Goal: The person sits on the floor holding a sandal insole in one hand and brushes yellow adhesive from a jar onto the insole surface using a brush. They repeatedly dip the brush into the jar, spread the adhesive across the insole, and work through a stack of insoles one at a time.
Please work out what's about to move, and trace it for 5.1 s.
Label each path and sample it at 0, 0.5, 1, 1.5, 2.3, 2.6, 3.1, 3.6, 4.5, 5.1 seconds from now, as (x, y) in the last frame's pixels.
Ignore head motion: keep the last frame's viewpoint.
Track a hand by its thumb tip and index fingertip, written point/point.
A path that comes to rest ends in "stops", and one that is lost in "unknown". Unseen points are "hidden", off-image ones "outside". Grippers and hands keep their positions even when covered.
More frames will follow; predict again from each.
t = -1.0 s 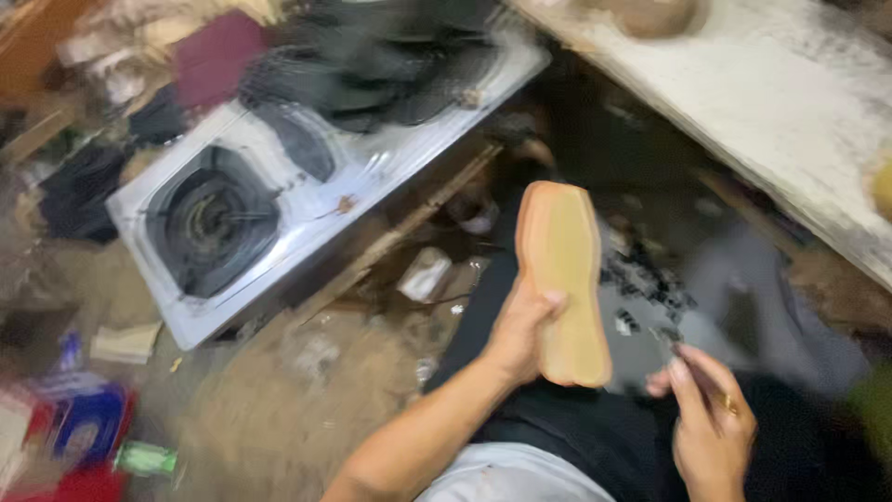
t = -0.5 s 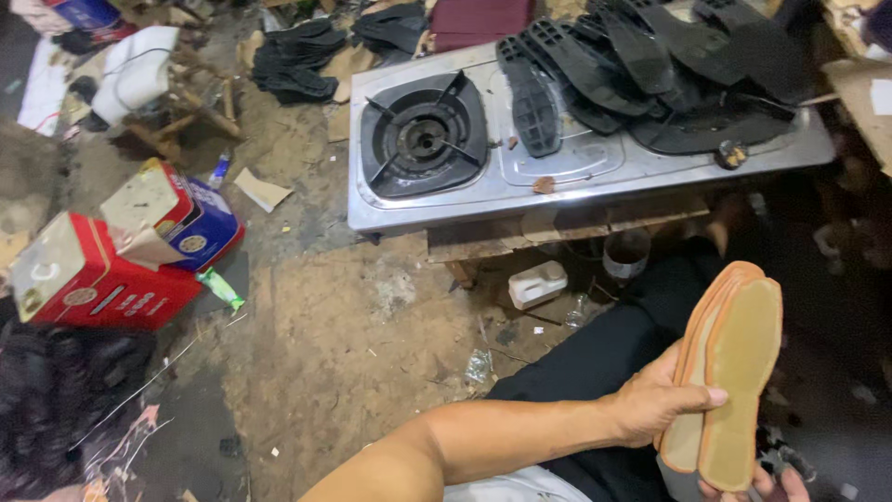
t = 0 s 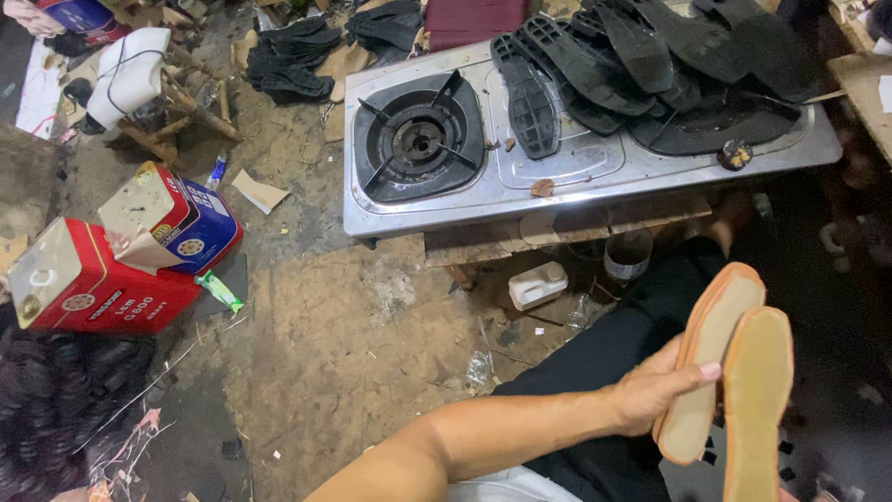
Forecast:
stack of tan insoles with orange edges: (708, 363) (656, 396) (663, 398) (687, 410) (677, 410) (669, 414) (668, 451) outside outside outside
single glue-coated tan insole: (755, 407) (770, 482) outside hidden hidden hidden hidden hidden hidden hidden
left hand: (711, 369)/(718, 347) (656, 400)/(669, 394) (671, 400)/(681, 393) (691, 406)/(697, 404) (677, 395)/(692, 408) (661, 389)/(685, 416) (657, 418)/(690, 462) (724, 488)/(756, 501) (734, 479)/outside (727, 499)/outside
right hand: (762, 481)/(800, 469) outside outside outside outside outside outside outside outside outside

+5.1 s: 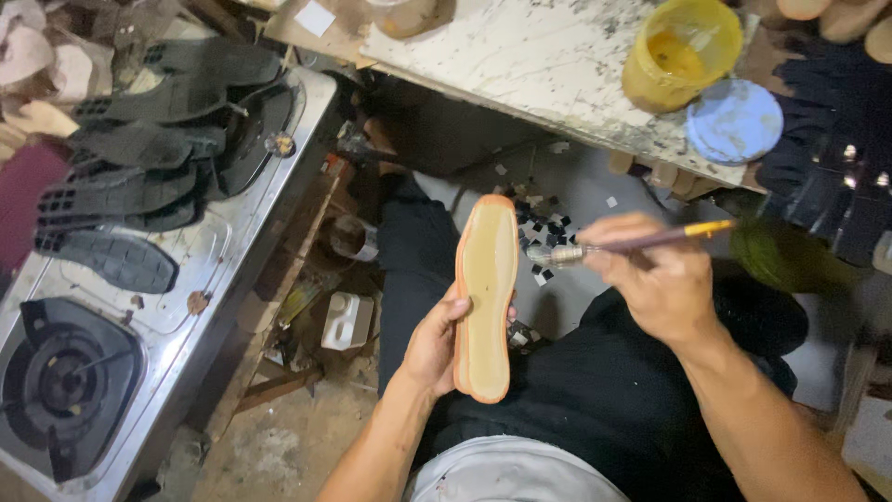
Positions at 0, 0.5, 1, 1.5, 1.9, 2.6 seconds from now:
stack of tan insoles with orange edges: (488, 297) (490, 310) (488, 288) (472, 261) (495, 276) (445, 255)
glue brush with yellow-tipped handle: (630, 243) (565, 297) (543, 306) (553, 351) (561, 332) (640, 283)
left hand: (465, 301)/(495, 268) (474, 306)/(502, 280) (469, 284)/(490, 257) (456, 264)/(469, 231) (476, 282)/(495, 249) (432, 266)/(436, 227)
right hand: (587, 258)/(589, 245) (552, 310)/(553, 295) (521, 322)/(523, 309) (523, 361)/(524, 336) (530, 345)/(535, 324) (599, 293)/(596, 280)

